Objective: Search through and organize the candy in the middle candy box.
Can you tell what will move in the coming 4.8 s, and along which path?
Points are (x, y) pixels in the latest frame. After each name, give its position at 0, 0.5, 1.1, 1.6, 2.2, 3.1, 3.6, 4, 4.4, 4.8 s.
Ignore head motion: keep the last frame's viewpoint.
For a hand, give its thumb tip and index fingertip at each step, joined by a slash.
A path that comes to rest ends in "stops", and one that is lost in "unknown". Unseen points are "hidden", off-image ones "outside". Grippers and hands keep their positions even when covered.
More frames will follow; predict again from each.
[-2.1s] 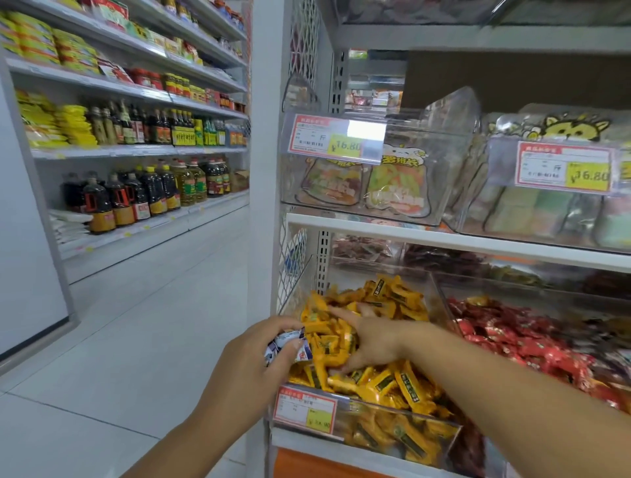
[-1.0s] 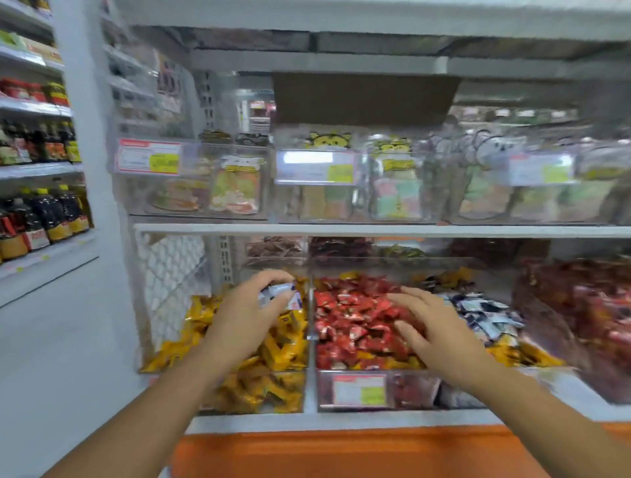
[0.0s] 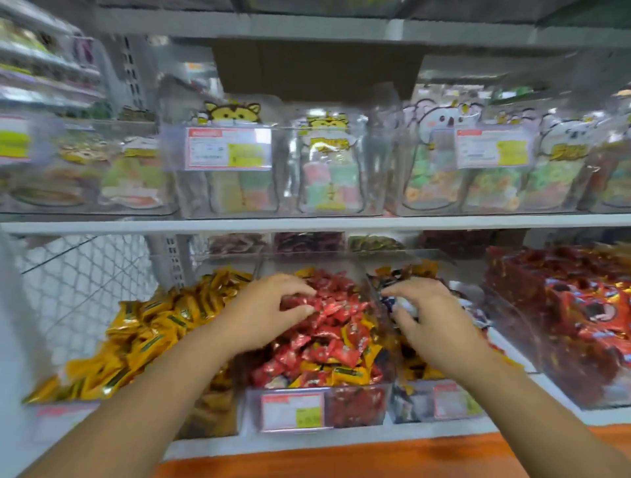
yellow wrapped candy: hidden hidden hidden hidden (306, 351) (246, 286) hidden hidden hidden hidden
bunch of yellow wrapped candies: hidden hidden (328, 352) (326, 352) (329, 347) (328, 337) (330, 336) (198, 290) hidden hidden
left hand: (314, 307)/(317, 292) (262, 318)/(270, 286) (269, 329)/(278, 309) (317, 357)/(307, 330) (302, 347)/(307, 335) (246, 292)/(252, 284) (185, 323)/(187, 308) (134, 300)/(149, 288) (214, 316)/(226, 298) (255, 347)/(259, 299)
right hand: (391, 303)/(378, 290) (270, 340)/(279, 300) (327, 332)/(318, 330) (336, 347)/(319, 339) (338, 337)/(314, 340) (330, 347)/(315, 339) (324, 343)/(312, 328) (197, 295)/(197, 262) (301, 308)/(287, 310) (320, 372)/(293, 356)

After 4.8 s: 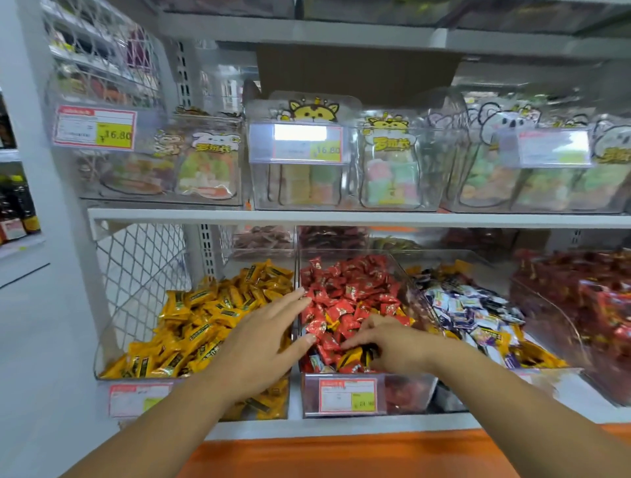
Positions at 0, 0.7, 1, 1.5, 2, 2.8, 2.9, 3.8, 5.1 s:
yellow wrapped candy: (353, 356) (332, 326) (323, 312) (297, 287) (275, 288) (291, 281) (286, 284) (258, 282) (285, 290)
yellow wrapped candy: hidden (367, 359) (364, 360) (359, 311) (299, 285) (301, 289) (297, 291) (273, 283) (299, 300)
yellow wrapped candy: hidden hidden hidden hidden (331, 320) (318, 295) (313, 298) hidden hidden
yellow wrapped candy: hidden hidden hidden hidden hidden hidden hidden (338, 308) (322, 305)
left hand: (316, 333)/(314, 288) (333, 333)/(331, 304) (325, 318)/(330, 298) (311, 291)/(307, 268) (303, 291)/(291, 294) (327, 298)/(309, 262) (321, 299)/(305, 265) (286, 289)/(282, 278) (314, 313)/(311, 279)
right hand: (367, 362)/(339, 346) (347, 323)/(355, 326) (368, 351)/(355, 345) (356, 299)/(354, 298) (339, 315)/(336, 315) (325, 293)/(318, 286) (323, 293)/(318, 286) (333, 316)/(330, 290) (419, 359)/(393, 343)

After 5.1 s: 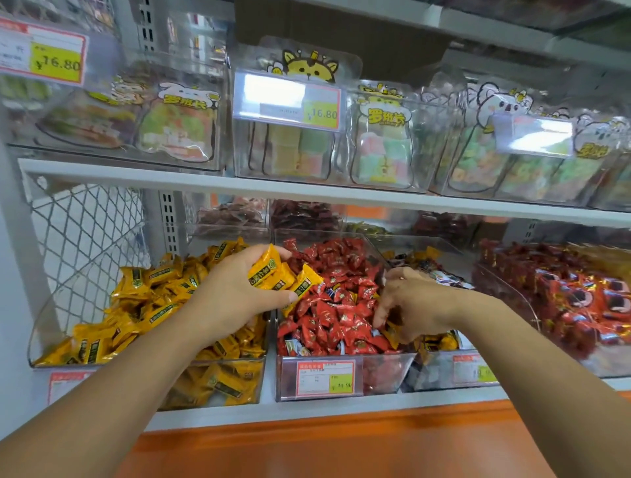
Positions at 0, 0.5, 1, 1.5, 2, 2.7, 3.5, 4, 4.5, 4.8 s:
yellow wrapped candy: (264, 268) (264, 269) (198, 235) hidden hidden hidden hidden hidden hidden hidden
yellow wrapped candy: (281, 279) (281, 280) (217, 244) hidden hidden hidden hidden hidden hidden hidden
yellow wrapped candy: (304, 286) (302, 286) (239, 240) hidden hidden hidden hidden hidden hidden hidden
yellow wrapped candy: (390, 335) (374, 302) (277, 239) hidden hidden hidden hidden hidden hidden hidden
yellow wrapped candy: hidden hidden hidden hidden (384, 309) (365, 284) (271, 266) (271, 265) (261, 260) (257, 264)
yellow wrapped candy: hidden hidden hidden hidden hidden hidden hidden (340, 295) (310, 297) (327, 303)
left hand: (296, 294)/(293, 258) (297, 291)/(293, 255) (233, 250)/(217, 230) (222, 263)/(214, 232) (306, 301)/(301, 263) (309, 294)/(309, 258) (274, 271)/(278, 261) (273, 269)/(277, 260) (267, 265)/(266, 254) (265, 271)/(260, 254)
right hand: (396, 341)/(370, 326) (375, 301)/(365, 296) (280, 241)/(273, 232) (310, 264)/(291, 256) (394, 313)/(368, 296) (368, 270)/(371, 275) (349, 330)/(327, 280) (342, 315)/(329, 295) (323, 296)/(310, 262) (345, 291)/(335, 276)

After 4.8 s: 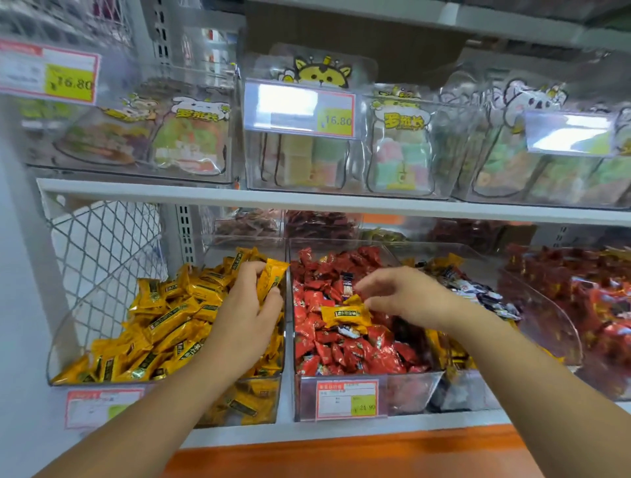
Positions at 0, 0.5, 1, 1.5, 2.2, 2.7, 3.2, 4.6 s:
yellow wrapped candy: (271, 277) (288, 281) (304, 289) (299, 287) (278, 277) (233, 275) hidden hidden
yellow wrapped candy: (344, 315) (340, 314) (335, 325) (339, 287) (308, 267) (249, 264) hidden hidden
yellow wrapped candy: hidden hidden hidden (376, 327) (372, 317) (348, 269) hidden hidden
left hand: (280, 283)/(274, 266) (309, 286)/(300, 283) (330, 304)/(318, 290) (330, 311)/(322, 272) (307, 276)/(303, 280) (255, 276)/(247, 269) (224, 267)/(222, 239) (308, 325)/(310, 276)
right hand: (363, 303)/(353, 287) (361, 318)/(349, 298) (343, 328)/(335, 318) (342, 292)/(334, 281) (363, 333)/(350, 310) (339, 278)/(334, 263) (315, 272)/(298, 261) (332, 304)/(335, 290)

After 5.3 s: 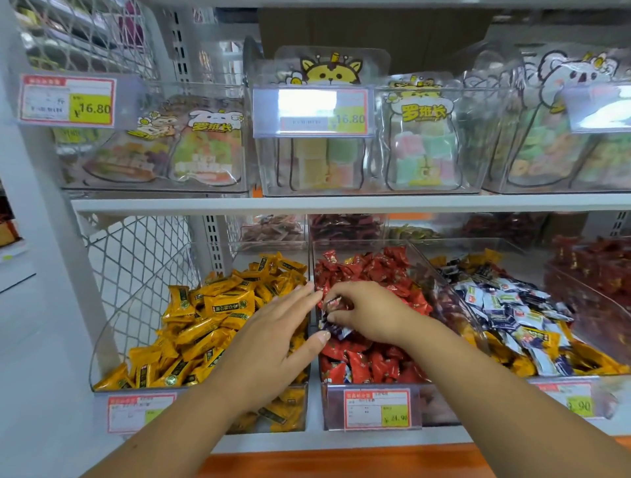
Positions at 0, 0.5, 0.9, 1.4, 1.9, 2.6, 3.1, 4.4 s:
blue-and-white wrapped candy: (334, 313) (337, 322) (368, 274) hidden hidden hidden hidden hidden
blue-and-white wrapped candy: hidden hidden (337, 327) (337, 327) (333, 327) (330, 327) (329, 317) hidden
left hand: (331, 333)/(331, 281) (331, 333)/(332, 282) (330, 333)/(328, 281) (337, 329)/(333, 277) (332, 329)/(327, 280) (330, 330)/(328, 279) (333, 329)/(330, 279) (329, 318)/(328, 275)
right hand: (327, 314)/(322, 304) (339, 334)/(339, 328) (368, 282)/(362, 274) (448, 253)/(439, 247) (345, 344)/(335, 314) (328, 338)/(315, 309) (328, 318)/(320, 304) (437, 265)/(420, 257)

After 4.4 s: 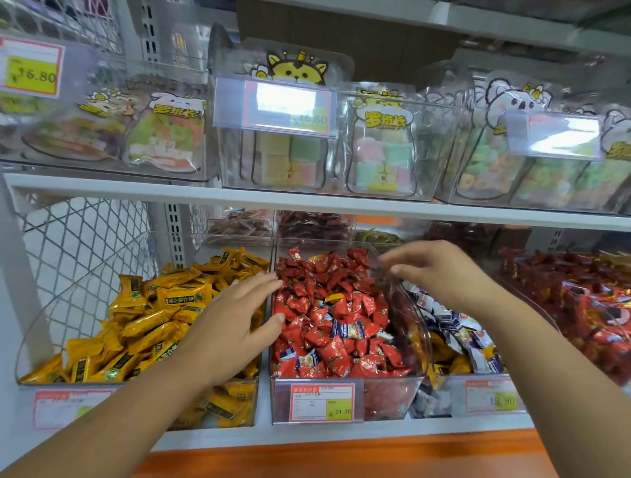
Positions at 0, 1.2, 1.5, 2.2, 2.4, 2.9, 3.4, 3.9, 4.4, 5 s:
blue-and-white wrapped candy: (308, 360) (295, 364) (296, 353) (300, 345) (315, 315) (441, 285) hidden hidden hidden hidden
yellow wrapped candy: (334, 298) (334, 298) (334, 298) (334, 298) (334, 298) (334, 298) (330, 300) (314, 278) (237, 278) (243, 292)
left hand: (284, 313)/(288, 272) (285, 318)/(286, 273) (285, 319)/(286, 274) (285, 318)/(286, 274) (290, 318)/(286, 274) (286, 325)/(292, 272) (289, 315)/(289, 270) (295, 311)/(288, 262) (253, 279)/(254, 271) (260, 291)/(261, 279)
right hand: (392, 268)/(377, 259) (292, 367)/(276, 346) (302, 343)/(297, 341) (308, 340)/(301, 339) (324, 313)/(317, 313) (448, 279)/(446, 276) (337, 294)/(328, 281) (325, 272)/(316, 265) (321, 312)/(323, 274) (311, 322)/(298, 290)

